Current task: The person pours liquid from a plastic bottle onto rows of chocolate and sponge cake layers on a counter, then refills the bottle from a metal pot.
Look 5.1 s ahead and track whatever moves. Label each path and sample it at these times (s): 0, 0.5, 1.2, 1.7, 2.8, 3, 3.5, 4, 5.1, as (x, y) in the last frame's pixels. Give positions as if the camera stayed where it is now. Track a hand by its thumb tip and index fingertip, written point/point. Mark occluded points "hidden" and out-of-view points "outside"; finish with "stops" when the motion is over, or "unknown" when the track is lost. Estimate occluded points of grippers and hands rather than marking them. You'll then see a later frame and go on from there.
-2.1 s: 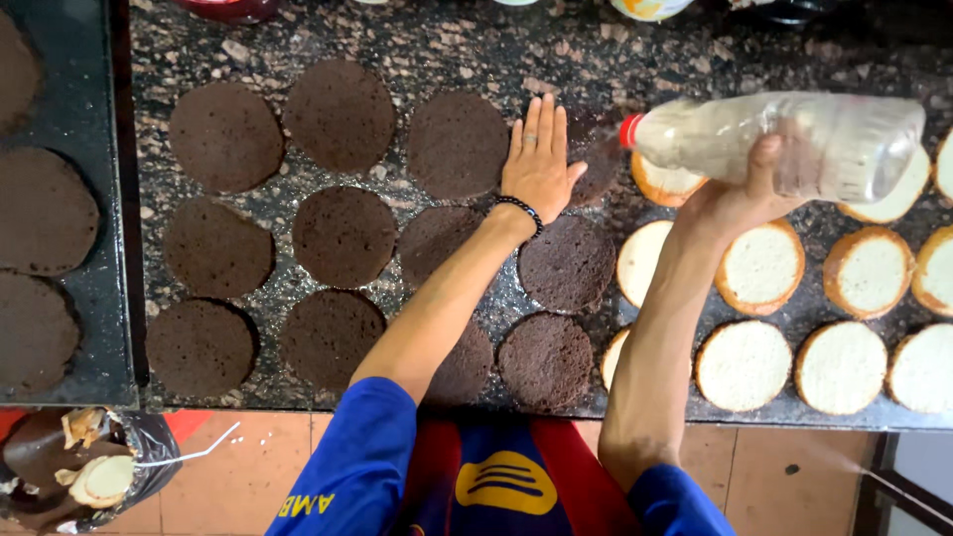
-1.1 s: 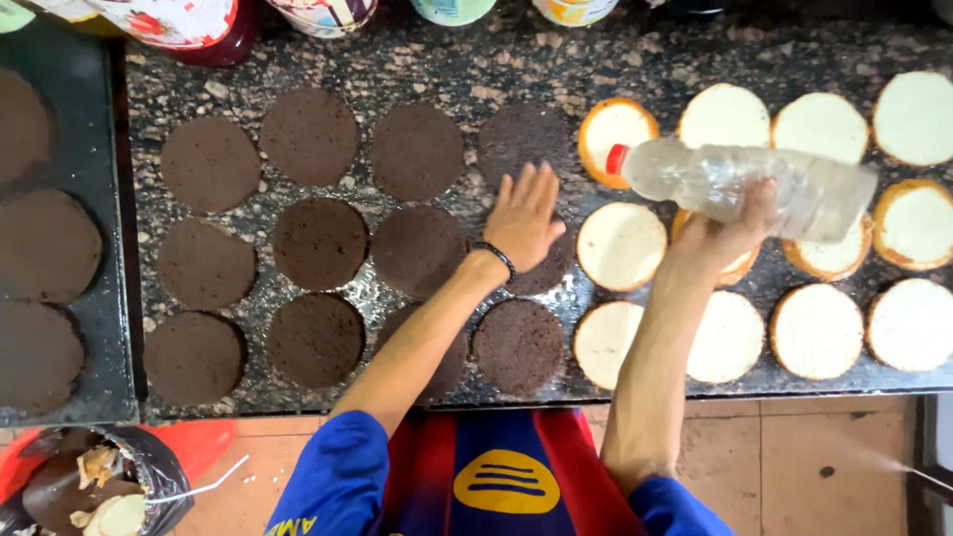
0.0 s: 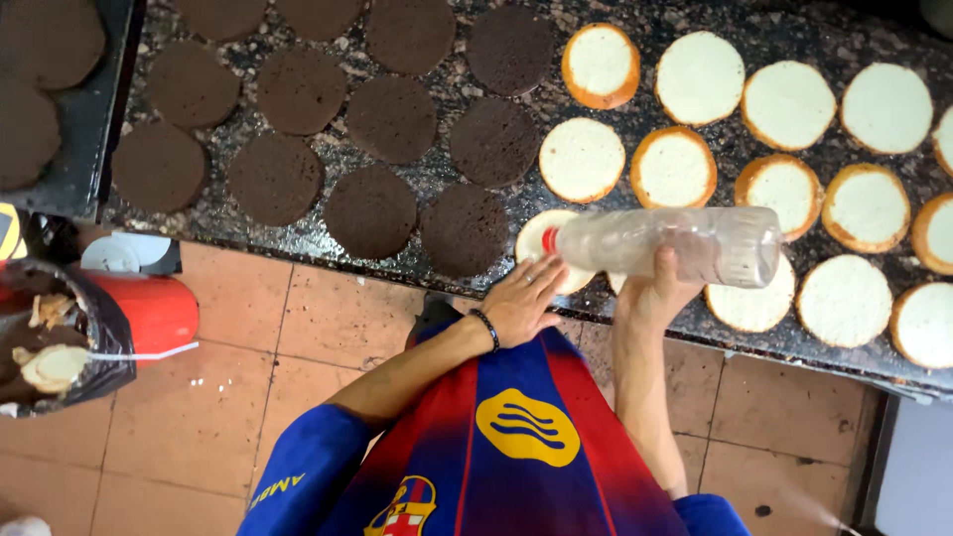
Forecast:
clear plastic bottle with red cap: (667, 246) (696, 304) (755, 343) (700, 264) (730, 330) (762, 337) (726, 246) (733, 146) (758, 212)
round vanilla sponge layer: (545, 246) (545, 246) (571, 239) (555, 251) (567, 255) (576, 236) (565, 260) stops
left hand: (560, 319)/(564, 265) (567, 337)/(583, 276) (555, 282)/(573, 260) (551, 340)/(569, 290) (569, 235)/(564, 223) (565, 266)/(572, 254) (573, 253)/(557, 202) (592, 248)/(582, 198) (585, 154)/(581, 121)
right hand: (665, 252)/(708, 224) (688, 301)/(739, 291) (771, 357)/(784, 333) (699, 265)/(732, 247) (758, 337)/(769, 316) (786, 355)/(781, 315) (732, 255)/(745, 225) (747, 147)/(758, 130) (785, 205)/(793, 189)

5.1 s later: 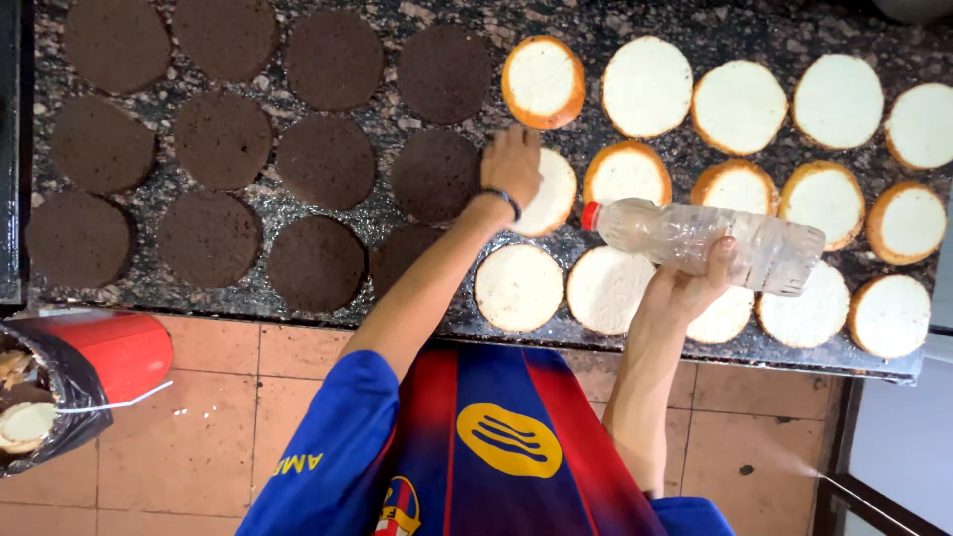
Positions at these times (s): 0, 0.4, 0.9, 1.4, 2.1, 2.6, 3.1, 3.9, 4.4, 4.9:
clear plastic bottle with red cap: (707, 244) (750, 251) (687, 153) (706, 186) (740, 164) (694, 33) (721, 32) (713, 69) (703, 36) (728, 48)
left hand: (538, 172)/(531, 137) (549, 241)/(552, 213) (550, 271)/(543, 225) (543, 162)/(541, 141) (577, 216)/(578, 161) (566, 165)/(555, 107) (559, 93)/(554, 47) (566, 182)/(555, 122) (567, 178)/(557, 121) (565, 140)/(544, 81)
right hand: (732, 243)/(742, 217) (788, 261)/(769, 217) (686, 157)/(726, 137) (696, 181)/(749, 159) (767, 173)/(758, 143) (693, 26)/(724, 16) (711, 34)/(757, 20) (716, 65)/(756, 51) (679, 31)/(754, 22) (722, 45)/(765, 52)

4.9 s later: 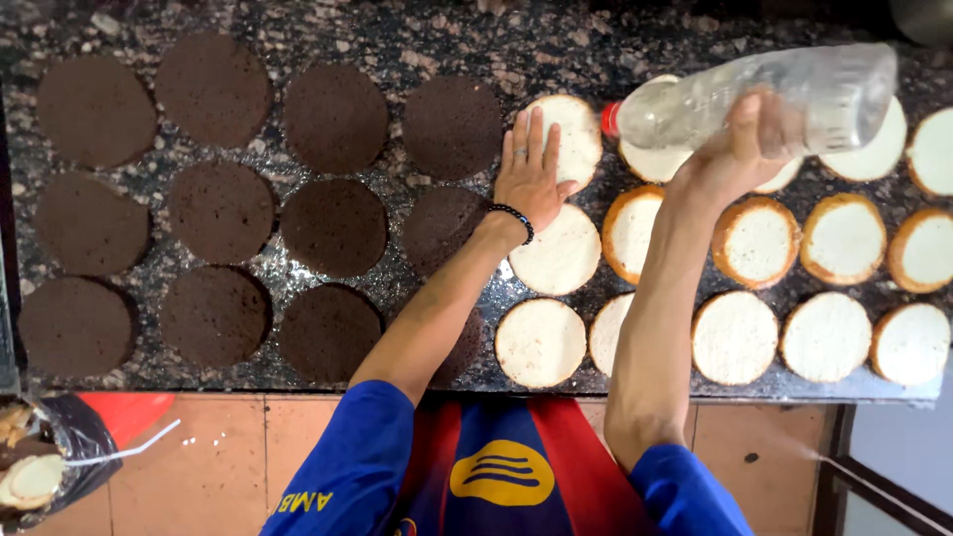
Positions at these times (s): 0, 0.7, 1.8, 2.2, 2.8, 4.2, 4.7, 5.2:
clear plastic bottle with red cap: (753, 104) (794, 328) (786, 408) (844, 404) (851, 400) (800, 412) (869, 421) (842, 320)
round vanilla sponge layer: (609, 337) (609, 337) (609, 337) (628, 322) (636, 338) (644, 343) (660, 360) (668, 363)
left hand: (576, 185)/(552, 125) (633, 421)/(637, 363) (640, 405)/(642, 344) (624, 313)/(612, 288) (622, 429)/(641, 369) (625, 307)/(610, 290) (642, 397)/(658, 354) (678, 350)/(664, 300)
right hand: (750, 105)/(791, 105) (824, 350)/(805, 307) (796, 418)/(823, 389) (878, 432)/(864, 381) (866, 416)/(869, 376) (826, 427)/(823, 394) (897, 447)/(885, 398) (853, 330)/(862, 297)

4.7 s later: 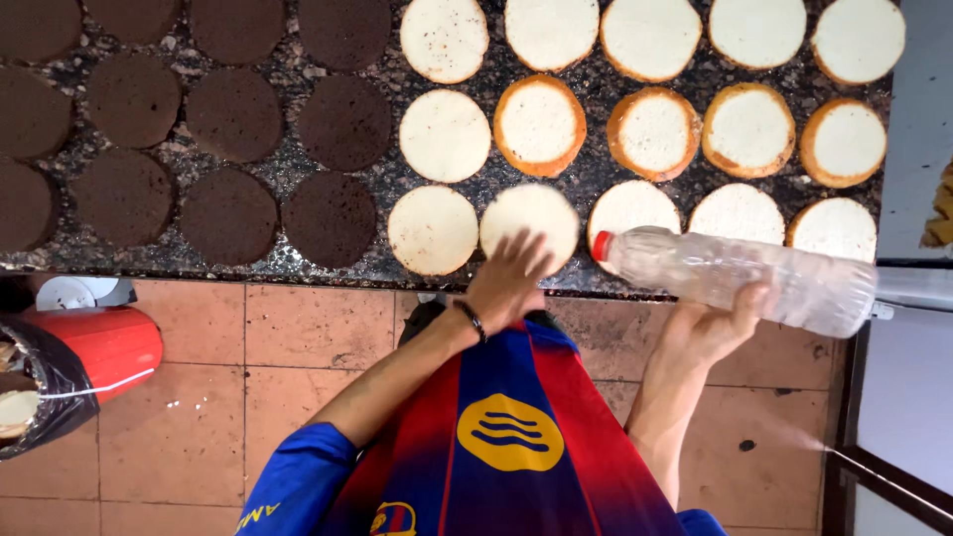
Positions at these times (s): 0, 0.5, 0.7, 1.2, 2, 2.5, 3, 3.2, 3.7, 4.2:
clear plastic bottle with red cap: (737, 277) (701, 170) (705, 147) (654, 85) (734, 151) (741, 140) (692, 65) (693, 66) (743, 65) (693, 139)
left hand: (542, 295)/(555, 248) (585, 254)/(569, 203) (565, 258)/(555, 205) (557, 200)/(541, 149) (544, 115)/(528, 89) (567, 227)/(576, 170) (569, 227)/(564, 172) (570, 228)/(565, 173) (581, 148)/(562, 93) (579, 239)/(566, 185)
right hand: (755, 292)/(758, 258) (704, 173)/(723, 149) (723, 145)/(723, 125) (643, 78)/(696, 45) (755, 162)/(760, 130) (774, 143)/(764, 111) (692, 65)/(731, 48) (676, 66)/(719, 39) (734, 60)/(789, 42) (696, 126)/(740, 103)

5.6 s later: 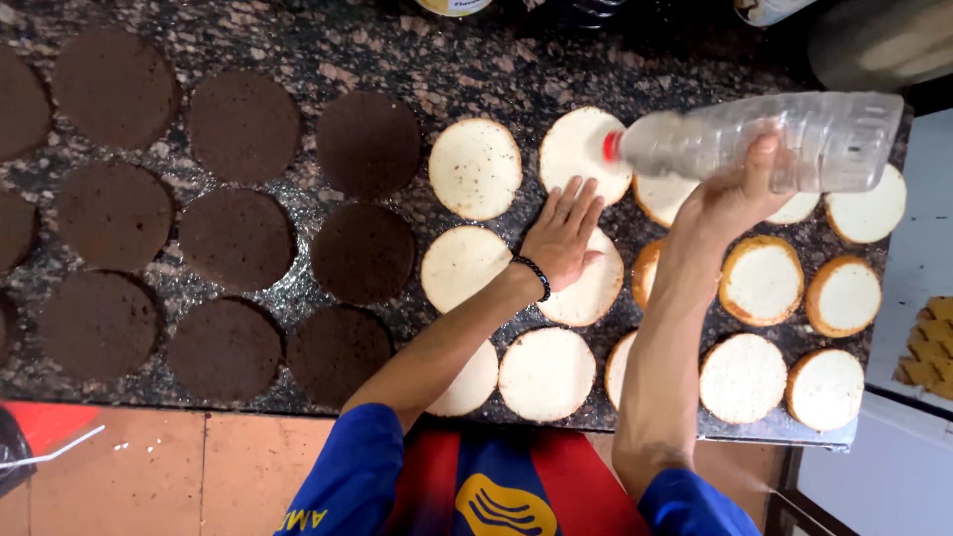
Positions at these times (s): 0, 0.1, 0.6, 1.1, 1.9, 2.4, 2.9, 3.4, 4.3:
clear plastic bottle with red cap: (759, 143) (751, 140) (779, 177) (800, 254) (727, 142) (790, 162) (713, 163) (793, 251) (784, 390)
round vanilla sponge layer: (582, 153) (582, 153) (582, 153) (603, 151) (572, 146) stops
left hand: (598, 257)/(595, 199) (600, 257)/(596, 198) (631, 229)/(639, 164) (604, 137)/(601, 120) (592, 235)/(593, 178) (597, 258)/(597, 196) (577, 211)/(563, 152) (607, 234)/(609, 177) (644, 438)/(637, 383)
right hand: (758, 137)/(783, 118) (755, 144)/(794, 127) (770, 167)/(821, 168) (855, 285)/(843, 241) (731, 141)/(780, 119) (783, 167)/(836, 157) (730, 159)/(770, 141) (831, 266)/(831, 242) (803, 413)/(809, 365)

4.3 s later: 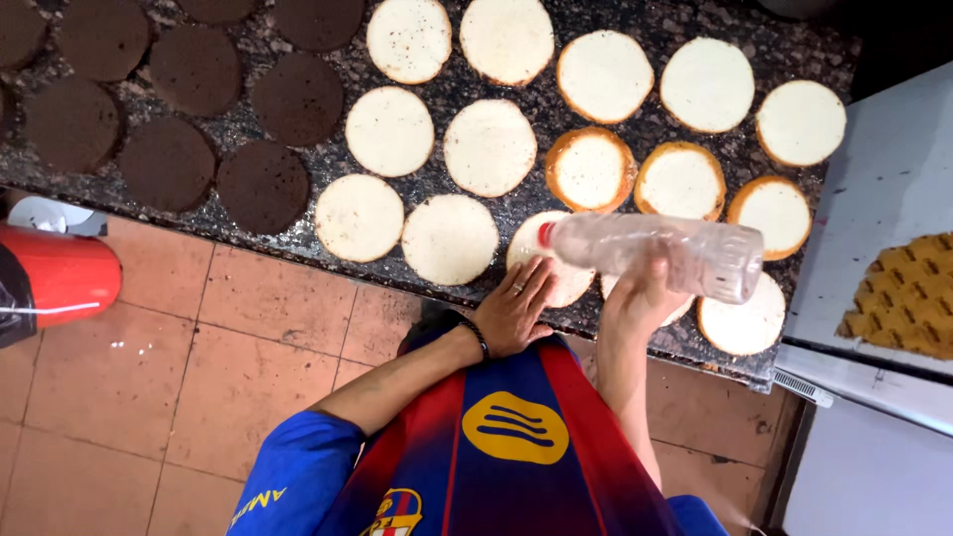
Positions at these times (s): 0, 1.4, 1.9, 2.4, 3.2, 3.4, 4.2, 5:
clear plastic bottle with red cap: (655, 252) (727, 330) (682, 254) (714, 254) (758, 357) (713, 317) (747, 166) (747, 183)
round vanilla sponge layer: (548, 259) (554, 247) (547, 246) (547, 246) (565, 250) (547, 262) stops
left hand: (549, 337)/(549, 281) (548, 312)/(565, 278) (543, 346)/(557, 295) (600, 306)/(601, 248) (559, 273)/(566, 269) (543, 353)/(568, 302) (605, 241)/(595, 191) (617, 233)/(631, 187)
right hand: (661, 262)/(689, 235) (750, 345)/(769, 317) (693, 263)/(703, 242) (704, 247)/(748, 237) (795, 386)/(787, 339) (721, 322)/(759, 299) (767, 171)/(781, 153) (747, 175)/(809, 172)

